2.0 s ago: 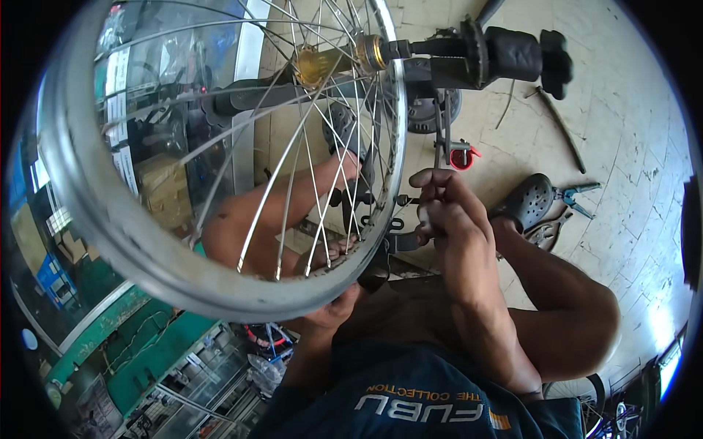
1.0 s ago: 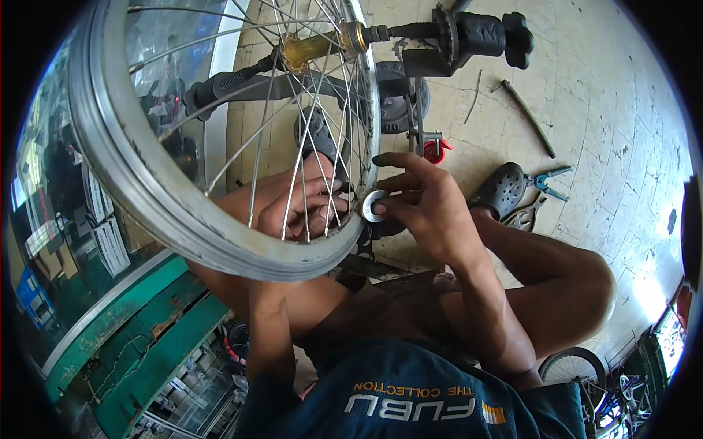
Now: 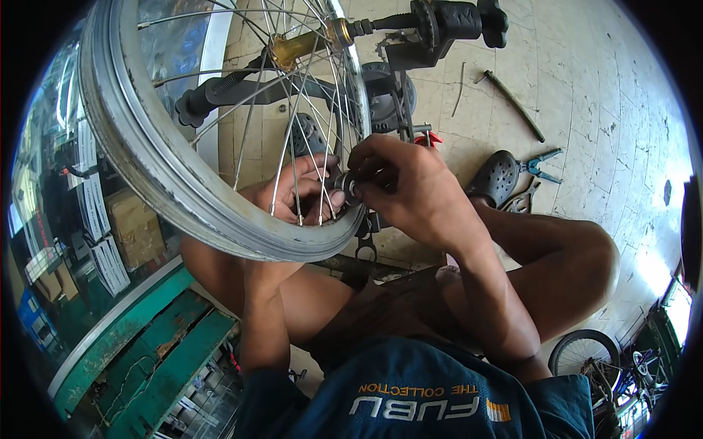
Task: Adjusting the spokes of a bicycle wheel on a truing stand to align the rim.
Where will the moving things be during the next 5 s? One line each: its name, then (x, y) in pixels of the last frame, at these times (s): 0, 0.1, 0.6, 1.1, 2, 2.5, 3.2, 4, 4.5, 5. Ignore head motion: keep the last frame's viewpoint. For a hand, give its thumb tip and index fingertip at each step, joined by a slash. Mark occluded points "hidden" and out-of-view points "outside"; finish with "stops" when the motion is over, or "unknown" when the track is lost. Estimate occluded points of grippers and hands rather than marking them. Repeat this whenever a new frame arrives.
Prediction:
round silver spoke wrench: (349, 188) (351, 188) (338, 191) (348, 186) (341, 189) (339, 189) (345, 189) (332, 194) (363, 174) (364, 184)
left hand: (337, 207)/(327, 159) (339, 202)/(329, 158) (327, 198)/(329, 167) (330, 197)/(332, 172) (327, 202)/(319, 171) (330, 212)/(325, 177) (313, 200)/(313, 175) (314, 206)/(317, 177) (323, 194)/(327, 175) (338, 191)/(339, 175)
right hand: (371, 200)/(361, 170) (370, 197)/(363, 172) (359, 200)/(351, 181) (371, 190)/(359, 171) (365, 191)/(351, 174) (366, 197)/(352, 178) (378, 203)/(355, 177) (354, 205)/(344, 187) (373, 177)/(367, 166) (376, 186)/(372, 176)

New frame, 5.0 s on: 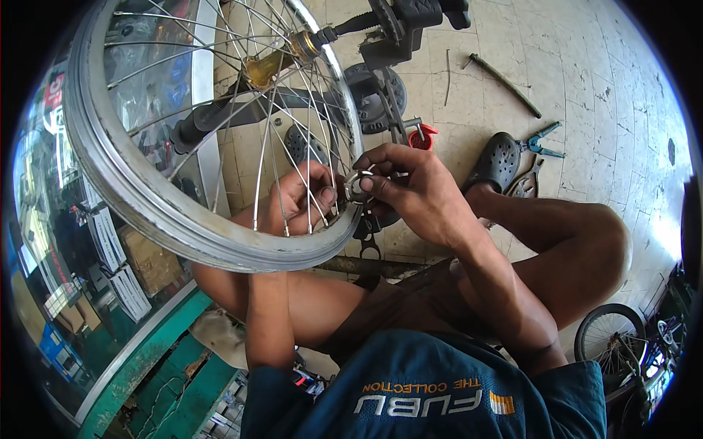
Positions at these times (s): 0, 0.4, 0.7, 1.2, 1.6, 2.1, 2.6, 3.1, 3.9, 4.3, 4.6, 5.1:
round silver spoke wrench: (358, 187) (348, 192) (335, 194) (331, 197) (335, 198) (331, 196) (344, 191) stops
left hand: (333, 197)/(333, 181) (327, 193)/(310, 154) (323, 186)/(313, 146) (310, 204)/(321, 188) (324, 209)/(330, 195) (317, 204)/(316, 180) (326, 216)/(314, 184) (331, 215)/(324, 178) (334, 207)/(331, 171) (330, 213)/(317, 174) (330, 211)/(326, 179) (329, 206)/(329, 183)
right hand: (370, 188)/(365, 178) (362, 195)/(360, 185) (349, 200)/(343, 189) (347, 192)/(333, 185) (349, 198)/(334, 191) (360, 206)/(345, 191) (363, 193)/(349, 179) (365, 194)/(347, 179) (362, 190)/(346, 179) (362, 194)/(349, 180) (361, 202)/(350, 189) (366, 201)/(352, 186)

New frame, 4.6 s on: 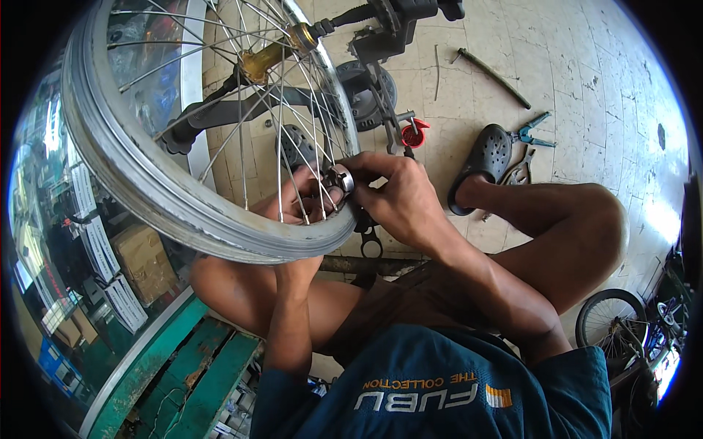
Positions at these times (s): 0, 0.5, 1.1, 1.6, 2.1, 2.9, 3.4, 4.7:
silver spoked bicycle wheel with gold hub: (244, 90) (245, 85) (246, 81) (251, 80) (254, 81) (261, 62) (261, 66) (256, 63)
round silver spoke wrench: (339, 181) (338, 181) (329, 185) (339, 176) (348, 178) (348, 153) (343, 155) (336, 150)
left hand: (328, 200)/(322, 168) (327, 194)/(326, 171) (323, 191)/(318, 162) (330, 186)/(320, 167) (324, 193)/(318, 176) (330, 167)/(322, 156) (341, 171)/(326, 155) (343, 161)/(320, 143)
right hand: (360, 189)/(347, 177) (365, 188)/(350, 174) (350, 184)/(340, 173) (359, 192)/(352, 178) (365, 185)/(355, 164) (360, 160)/(349, 142) (371, 155)/(357, 141) (410, 137)/(402, 122)

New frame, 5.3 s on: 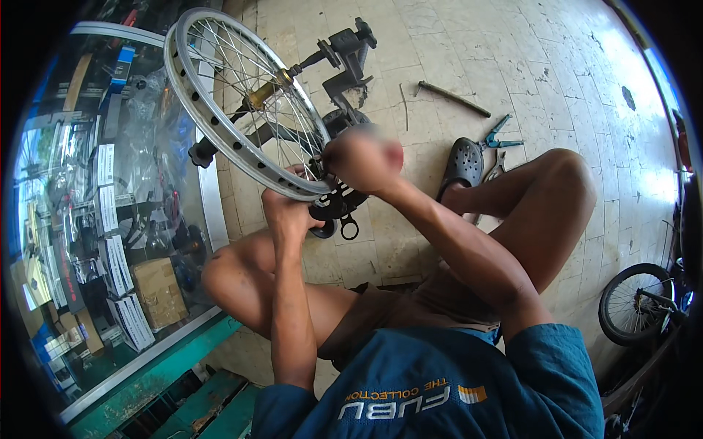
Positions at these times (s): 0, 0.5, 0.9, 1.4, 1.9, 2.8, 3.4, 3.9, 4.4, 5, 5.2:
silver spoked bicycle wheel with gold hub: (255, 101) (255, 101) (254, 101) (262, 96) (265, 91) (267, 91) (263, 94) (264, 93) (259, 94) (261, 95) (256, 98)
round silver spoke wrench: (320, 168) (318, 168) (321, 166) (325, 160) (331, 158) (337, 159) (327, 160) (333, 158) (324, 157) (334, 162) (327, 161)
left hand: (316, 184)/(305, 167) (309, 182)/(304, 170) (313, 180)/(305, 166) (314, 174)/(316, 169) (311, 172)/(317, 171) (321, 175)/(322, 168) (317, 169)/(320, 165) (318, 180)/(321, 173) (314, 169)/(318, 164) (311, 176)/(317, 175) (302, 176)/(309, 176)

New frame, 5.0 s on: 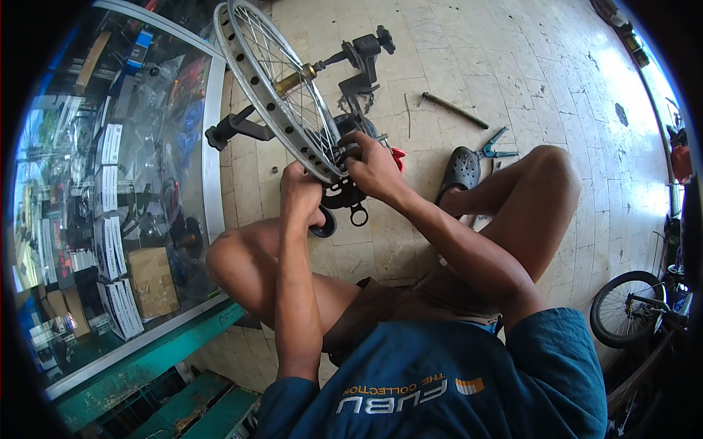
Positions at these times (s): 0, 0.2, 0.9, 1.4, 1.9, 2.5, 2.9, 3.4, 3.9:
round silver spoke wrench: (344, 157) (337, 155) (331, 156) (331, 159) (326, 158) (330, 155) stops
right hand: (355, 162)/(343, 152) (351, 162)/(340, 154) (346, 158)/(344, 152) (341, 157)/(343, 147) (338, 164)/(335, 163) (341, 156)/(340, 151) stops

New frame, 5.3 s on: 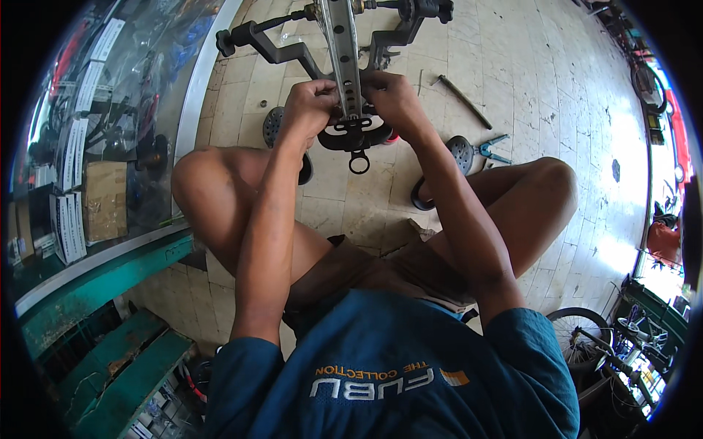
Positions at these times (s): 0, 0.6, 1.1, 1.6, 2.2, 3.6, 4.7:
silver spoked bicycle wheel with gold hub: (339, 22) (341, 21) (344, 18) (342, 13) (339, 14) (341, 10) (320, 12)
right hand: (370, 90)/(361, 87) (366, 93)/(360, 90) (363, 91)/(355, 84) (365, 91)/(356, 88) (366, 92)/(358, 90) (370, 91)/(359, 94) (356, 98)/(350, 96)

